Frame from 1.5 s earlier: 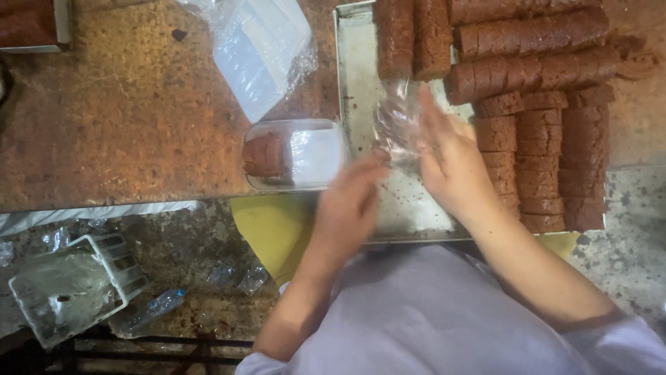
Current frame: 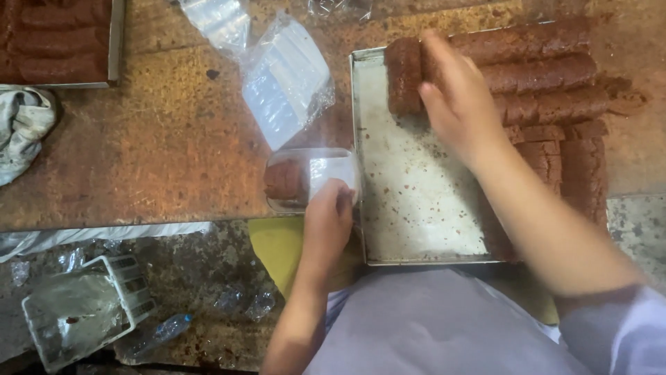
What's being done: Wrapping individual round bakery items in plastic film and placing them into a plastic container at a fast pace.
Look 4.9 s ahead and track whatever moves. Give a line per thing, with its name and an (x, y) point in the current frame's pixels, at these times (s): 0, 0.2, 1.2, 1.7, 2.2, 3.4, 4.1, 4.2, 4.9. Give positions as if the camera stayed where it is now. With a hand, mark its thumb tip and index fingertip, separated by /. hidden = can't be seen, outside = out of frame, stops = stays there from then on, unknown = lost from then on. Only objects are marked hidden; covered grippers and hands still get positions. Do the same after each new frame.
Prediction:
short sliced brown cake log: (404, 76) (397, 79) (428, 171) stops
round brown cake slice: hidden hidden (399, 183) (398, 169) hidden hidden hidden hidden hidden
round brown cake slice: hidden hidden (402, 130) (402, 130) (402, 130) (396, 197) (426, 79) hidden hidden
clear plastic wrapper: (333, 175) (331, 177) (375, 182) (398, 173) hidden hidden hidden hidden hidden
clear plastic wrapper: hidden hidden hidden hidden (328, 178) (390, 195) (428, 79) hidden hidden
clear plastic wrapper: hidden hidden hidden hidden hidden hidden (330, 171) (333, 173) (373, 189)
left hand: (350, 192)/(347, 203) (350, 192)/(354, 195) (385, 197)/(392, 157) (400, 202)/(410, 184) (347, 189)/(352, 188) (394, 205)/(397, 173) (363, 194)/(364, 182) (349, 191)/(349, 188) (373, 207)/(381, 173)
right hand: (423, 84)/(429, 35) (388, 65)/(402, 28) (404, 203)/(408, 193) (404, 204)/(417, 174) (455, 123)/(439, 76) (402, 223)/(400, 211) (449, 177)/(445, 142) (452, 179)/(445, 141) (411, 194)/(421, 181)

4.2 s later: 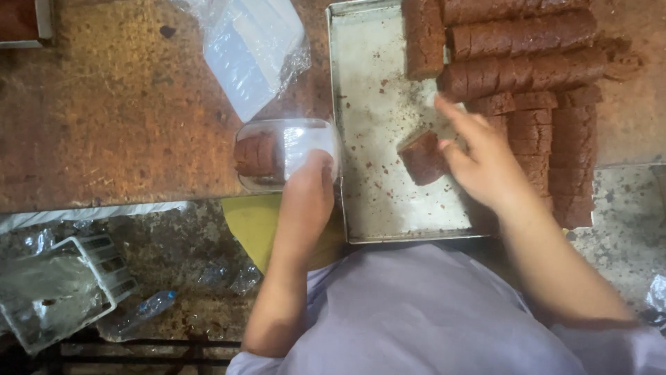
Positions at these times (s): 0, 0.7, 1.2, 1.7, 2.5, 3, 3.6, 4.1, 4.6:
short sliced brown cake log: (425, 39) (425, 39) (425, 39) (425, 39) (425, 39) (425, 39) (425, 39) (425, 39) (413, 73)
round brown cake slice: hidden (384, 150) (402, 160) hidden hidden hidden hidden hidden hidden
round brown cake slice: hidden hidden hidden (390, 148) (396, 161) hidden hidden hidden hidden
round brown cake slice: hidden hidden hidden hidden hidden (423, 164) (389, 176) (394, 56) hidden
clear plastic wrapper: (309, 148) (353, 166) (401, 162) hidden hidden hidden hidden hidden hidden
clear plastic wrapper: hidden hidden hidden (311, 152) (394, 163) hidden hidden hidden hidden
clear plastic wrapper: hidden hidden hidden hidden hidden (313, 147) (381, 163) (401, 60) hidden
left hand: (328, 167)/(328, 164) (354, 186)/(362, 148) (391, 193)/(403, 173) (332, 168)/(329, 162) (390, 197)/(407, 180) (321, 162)/(326, 161) (379, 180)/(386, 151) (356, 176)/(364, 166) (325, 188)/(332, 188)
right hand: (439, 152)/(432, 110) (395, 170)/(406, 155) (400, 159)/(390, 134) (386, 160)/(396, 137) (398, 160)/(380, 147) (432, 186)/(420, 129) (394, 199)/(388, 183) (431, 138)/(440, 70) unknown

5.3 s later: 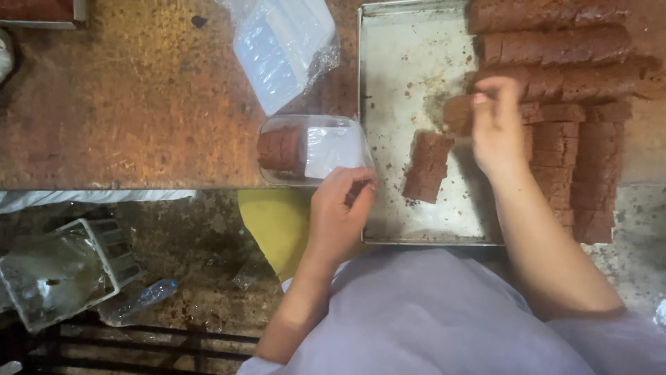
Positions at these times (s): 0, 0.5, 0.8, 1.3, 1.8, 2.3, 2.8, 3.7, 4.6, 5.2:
round brown cake slice: (460, 115) (417, 189) (438, 157) hidden hidden hidden hidden hidden hidden hidden
round brown cake slice: hidden hidden hidden (464, 122) (421, 187) hidden hidden hidden hidden hidden
round brown cake slice: hidden hidden hidden hidden hidden hidden hidden (420, 146) (447, 137) hidden
clear plastic wrapper: (337, 154) (415, 182) (439, 161) hidden hidden hidden hidden hidden hidden hidden
clear plastic wrapper: hidden hidden hidden (340, 148) (408, 153) hidden hidden hidden hidden hidden
clear plastic wrapper: hidden hidden hidden hidden hidden (337, 147) (376, 161) hidden hidden hidden
clear plastic wrapper: hidden hidden hidden hidden hidden hidden hidden (338, 147) (453, 139) hidden
left hand: (370, 187)/(376, 176) (410, 192)/(419, 164) (410, 203)/(425, 190) (361, 174)/(362, 167) (413, 196)/(426, 170) (353, 175)/(358, 168) (380, 181)/(396, 152) (367, 172)/(358, 171) (391, 188)/(401, 180) (364, 169)/(368, 158)
right hand: (479, 101)/(479, 86) (416, 207)/(415, 173) (462, 175)/(447, 135) (460, 149)/(460, 116) (423, 204)/(420, 160) (461, 178)/(423, 153) (403, 184)/(416, 159) (427, 160)/(426, 133) (469, 136)/(472, 87) (459, 167)/(453, 146)

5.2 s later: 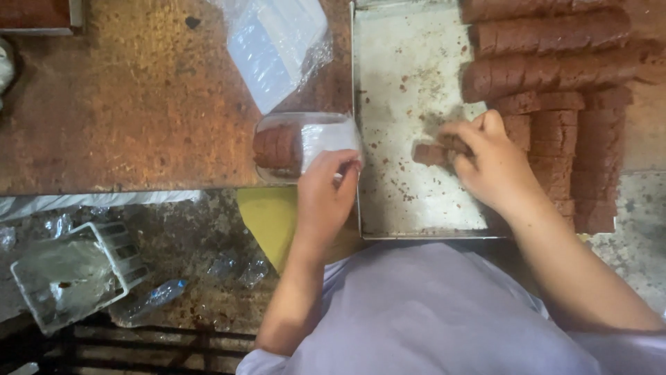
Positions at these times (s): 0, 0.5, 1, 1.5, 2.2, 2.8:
round brown cake slice: (431, 155) (406, 173) hidden hidden hidden hidden
round brown cake slice: hidden hidden (446, 131) (410, 161) (431, 146) hidden
clear plastic wrapper: (332, 142) (400, 165) hidden hidden hidden hidden
clear plastic wrapper: hidden hidden (328, 143) (334, 143) (431, 146) hidden
left hand: (355, 166)/(359, 154) (401, 180)/(410, 152) (350, 168)/(352, 167) (347, 169)/(364, 152) (404, 194)/(419, 185) (345, 160)/(351, 164)
right hand: (451, 160)/(445, 139) (407, 190)/(408, 149) (456, 148)/(457, 106) (416, 176)/(416, 154) (445, 155)/(438, 115) (457, 134)/(470, 99)

